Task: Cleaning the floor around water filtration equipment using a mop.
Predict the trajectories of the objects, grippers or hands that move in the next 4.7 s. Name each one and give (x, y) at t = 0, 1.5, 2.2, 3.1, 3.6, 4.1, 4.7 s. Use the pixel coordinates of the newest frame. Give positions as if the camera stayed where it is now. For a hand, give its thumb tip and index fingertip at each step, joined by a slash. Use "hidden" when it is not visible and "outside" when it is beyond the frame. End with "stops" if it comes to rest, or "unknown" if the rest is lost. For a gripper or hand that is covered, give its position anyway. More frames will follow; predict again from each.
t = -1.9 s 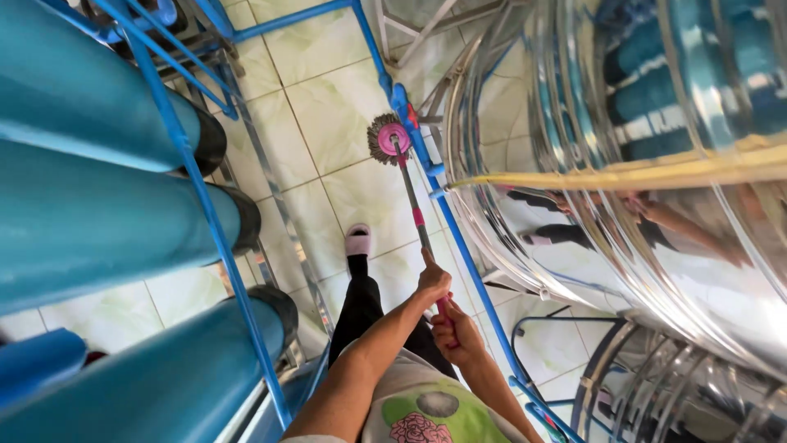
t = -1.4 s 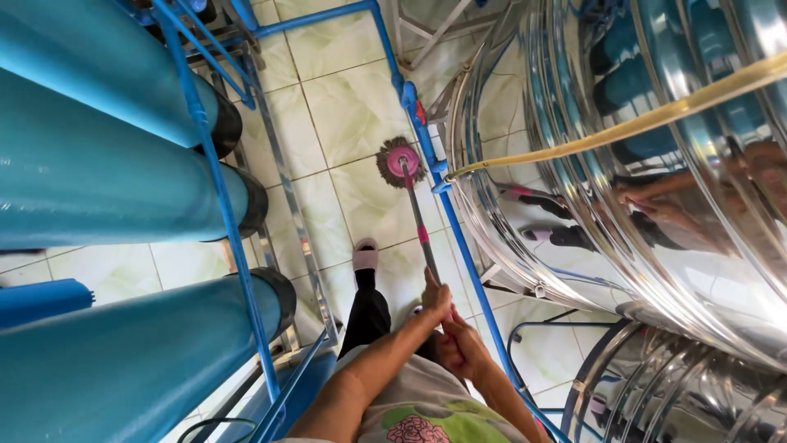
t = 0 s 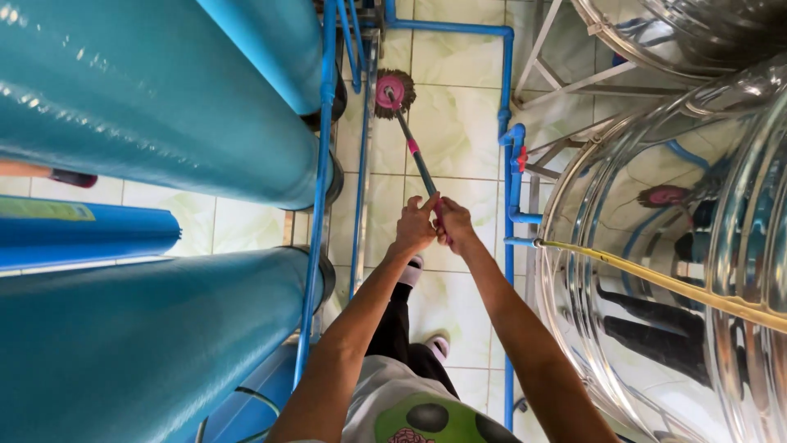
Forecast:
pink spin mop with metal handle: (413, 146) (437, 389) outside outside outside outside outside
left hand: (438, 226)/(438, 195) outside/(485, 431) outside outside outside outside outside
right hand: (442, 204)/(437, 199) outside outside outside outside outside outside

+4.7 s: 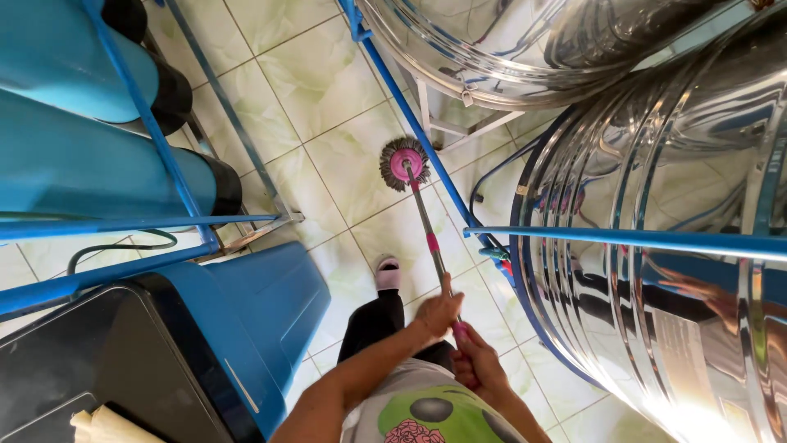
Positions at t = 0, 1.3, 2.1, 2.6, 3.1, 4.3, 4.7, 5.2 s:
pink spin mop with metal handle: (432, 241) (393, 153) (384, 160) (390, 134) (409, 187) (290, 42) (292, 58) (338, 125)
left hand: (451, 316)/(460, 296) (407, 220)/(415, 206) (401, 229)/(404, 210) (407, 210)/(411, 176) (450, 232)/(455, 223) (335, 67)/(328, 71) (344, 88)/(332, 93) (396, 148)/(395, 153)
right hand: (463, 334)/(459, 322) (404, 224)/(401, 223) (401, 235)/(398, 227) (410, 192)/(411, 197) (462, 257)/(460, 250) (339, 73)/(341, 66) (344, 88)/(342, 91) (403, 150)/(396, 150)

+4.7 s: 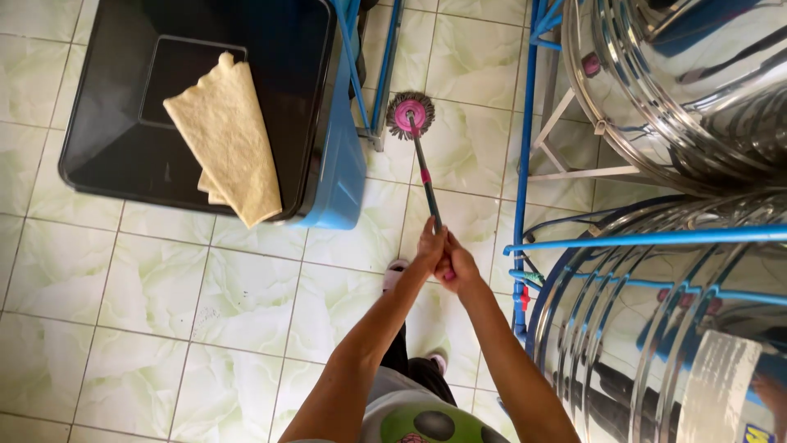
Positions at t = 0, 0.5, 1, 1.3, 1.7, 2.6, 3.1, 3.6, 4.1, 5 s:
pink spin mop with metal handle: (425, 177) (419, 267) (425, 287) (423, 279) (458, 299) (435, 288) (361, 344) (336, 342) (283, 343) (255, 373)
left hand: (445, 227)/(432, 217) (449, 321)/(445, 317) (459, 346)/(442, 329) (459, 338)/(442, 320) (474, 359)/(463, 339) (407, 358)/(407, 320) (313, 404)/(326, 361) (258, 392)/(276, 380) (220, 366)/(249, 331) (191, 388)/(225, 360)
right hand: (446, 236)/(443, 238) (455, 335)/(449, 329) (460, 371)/(453, 354) (463, 366)/(458, 352) (472, 387)/(468, 373) (397, 373)/(395, 368) (285, 430)/(286, 425) (256, 377)/(250, 380) (186, 376)/(189, 370) (155, 406)/(151, 403)

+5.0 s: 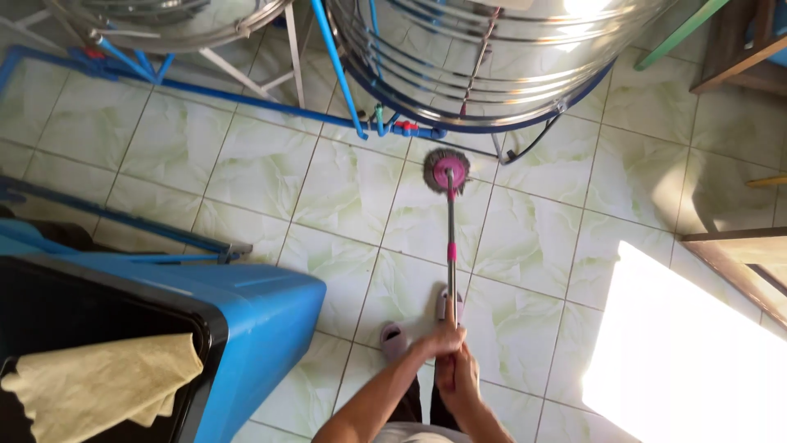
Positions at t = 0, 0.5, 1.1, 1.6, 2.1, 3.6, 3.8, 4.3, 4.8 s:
pink spin mop with metal handle: (451, 252) (479, 242) (460, 274) (481, 239) (462, 312) (351, 186) (372, 174) (404, 177) (393, 175)
left hand: (463, 327)/(443, 294) (470, 336)/(454, 300) (485, 362)/(463, 330) (510, 304)/(486, 283) (537, 347)/(501, 340) (416, 175)/(421, 181) (426, 173)/(421, 182) (461, 162)/(458, 171) (445, 166)/(456, 169)
right hand: (457, 339)/(452, 342) (460, 349)/(456, 350) (489, 380)/(481, 367) (519, 322)/(510, 327) (554, 377)/(538, 359) (412, 161)/(408, 165) (435, 154)/(429, 156) (488, 138)/(471, 139) (476, 141)/(464, 140)

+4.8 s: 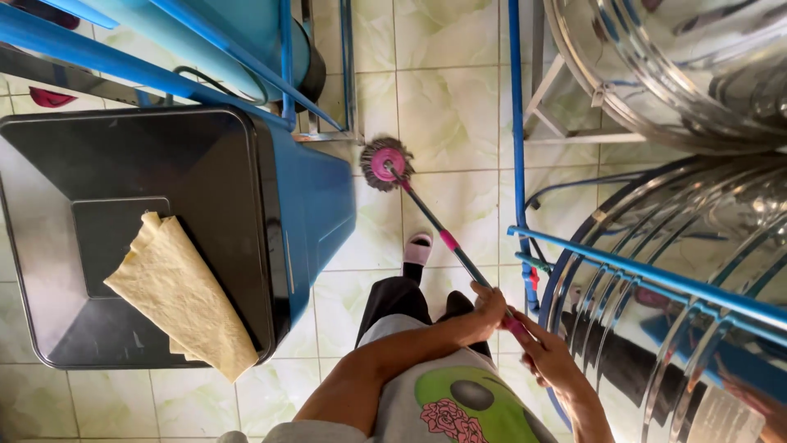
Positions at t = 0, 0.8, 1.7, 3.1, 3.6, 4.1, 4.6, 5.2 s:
pink spin mop with metal handle: (449, 240) (420, 91) outside outside outside outside outside outside
left hand: (481, 281)/(484, 289) (456, 138)/(439, 146) (405, 39)/(396, 41) outside outside outside outside outside
right hand: (518, 332)/(514, 312) (458, 148)/(453, 141) (405, 30)/(402, 24) outside outside outside outside outside

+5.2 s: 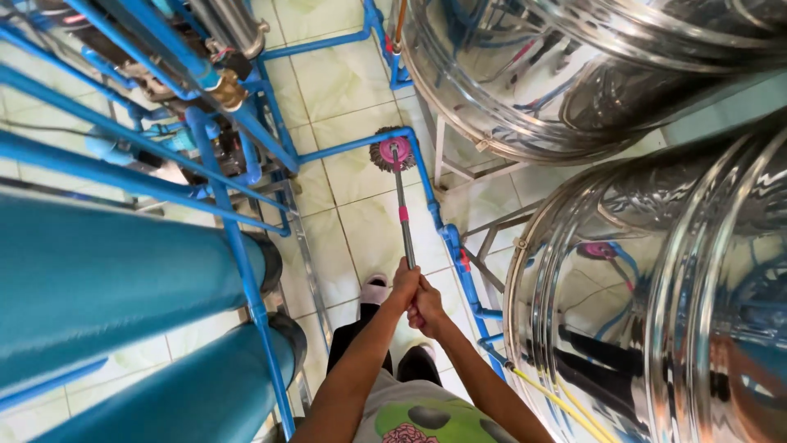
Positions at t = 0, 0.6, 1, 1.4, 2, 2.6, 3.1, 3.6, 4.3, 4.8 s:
pink spin mop with metal handle: (403, 214) (386, 204) (408, 192) (350, 209) (401, 198) (379, 203) (376, 197) (353, 204) (351, 208) (398, 222)
left hand: (419, 269)/(415, 265) (417, 250)/(406, 241) (422, 243)/(415, 235) (386, 252)/(371, 244) (417, 248)/(412, 241) (409, 248)/(394, 237) (396, 244)/(393, 240) (387, 250)/(372, 240) (381, 253)/(372, 245) (420, 276)/(406, 260)
right hand: (416, 287)/(410, 275) (423, 263)/(416, 253) (419, 254)/(413, 248) (387, 266)/(380, 255) (412, 261)/(408, 251) (415, 262)/(409, 251) (391, 263)/(386, 250) (391, 264)/(384, 253) (377, 270)/(371, 258) (423, 291)/(416, 280)

